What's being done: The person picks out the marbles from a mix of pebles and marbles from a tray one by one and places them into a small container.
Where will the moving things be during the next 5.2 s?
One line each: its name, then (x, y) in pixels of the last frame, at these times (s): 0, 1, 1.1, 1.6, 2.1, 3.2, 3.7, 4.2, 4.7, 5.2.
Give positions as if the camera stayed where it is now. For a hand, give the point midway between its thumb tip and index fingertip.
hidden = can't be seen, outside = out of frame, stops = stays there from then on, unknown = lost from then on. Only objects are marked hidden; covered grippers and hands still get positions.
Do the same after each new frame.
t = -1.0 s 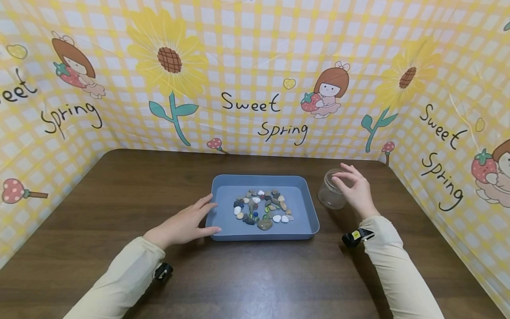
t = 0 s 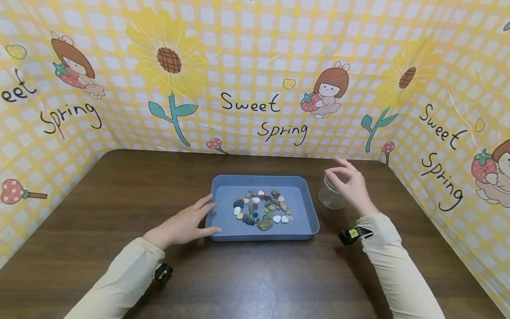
clear glass marble: (277, 207) (277, 207) (277, 207) (277, 207) (277, 207) (277, 207) (277, 208) (278, 206) (278, 200) (278, 195)
right hand: (318, 173) (281, 171) (278, 173) (266, 182) (268, 196) (269, 206) (269, 207) (269, 205) (270, 201) (271, 196)

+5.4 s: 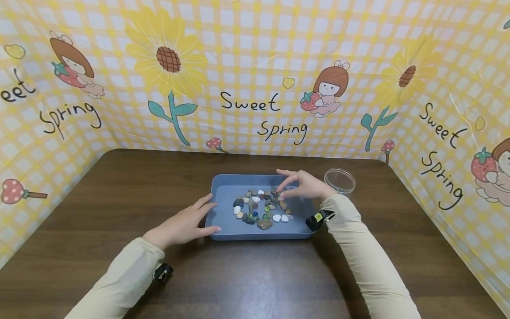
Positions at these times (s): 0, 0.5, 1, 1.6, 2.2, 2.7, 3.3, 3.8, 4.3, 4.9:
clear glass marble: (279, 193) (281, 191) (286, 189) (295, 185) (304, 182) (312, 180) (322, 178) (330, 177) (333, 179) hidden

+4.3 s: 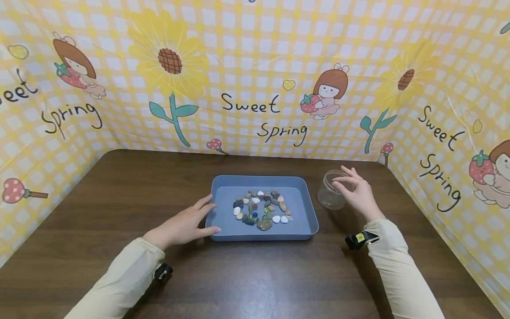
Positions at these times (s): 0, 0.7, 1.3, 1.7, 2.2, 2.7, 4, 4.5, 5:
right hand: (325, 182) (325, 184) (310, 175) (294, 172) (270, 183) (262, 193) (256, 210) (255, 215) (256, 216)

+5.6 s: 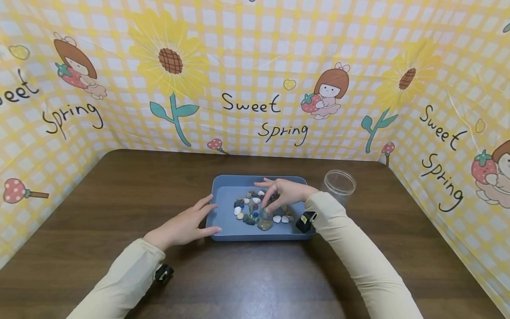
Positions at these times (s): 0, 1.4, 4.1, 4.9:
green glass marble: (265, 209) (274, 203) (326, 180) (333, 180)
right hand: (256, 210) (267, 204) (319, 181) (325, 181)

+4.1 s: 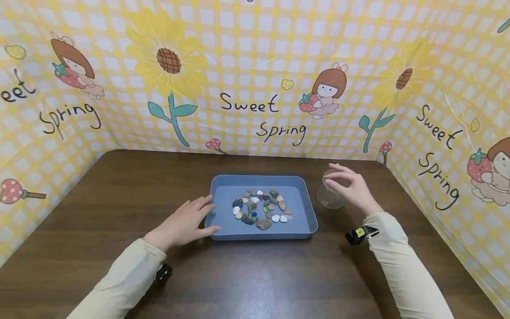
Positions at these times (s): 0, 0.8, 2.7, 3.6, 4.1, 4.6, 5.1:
right hand: (317, 180) (323, 181) (290, 173) (262, 189) (258, 196) (256, 201) (258, 207)

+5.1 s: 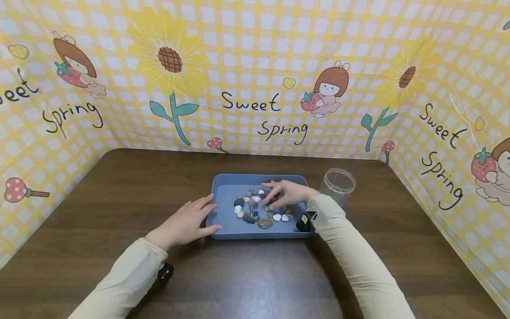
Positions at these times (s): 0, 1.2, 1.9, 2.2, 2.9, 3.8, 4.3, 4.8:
yellow-green glass marble: (268, 208) (266, 207) (268, 202) (270, 200) (279, 194) (306, 181) (323, 176) (336, 173)
right hand: (259, 206) (258, 207) (260, 202) (261, 200) (271, 194) (297, 181) (314, 178) (326, 174)

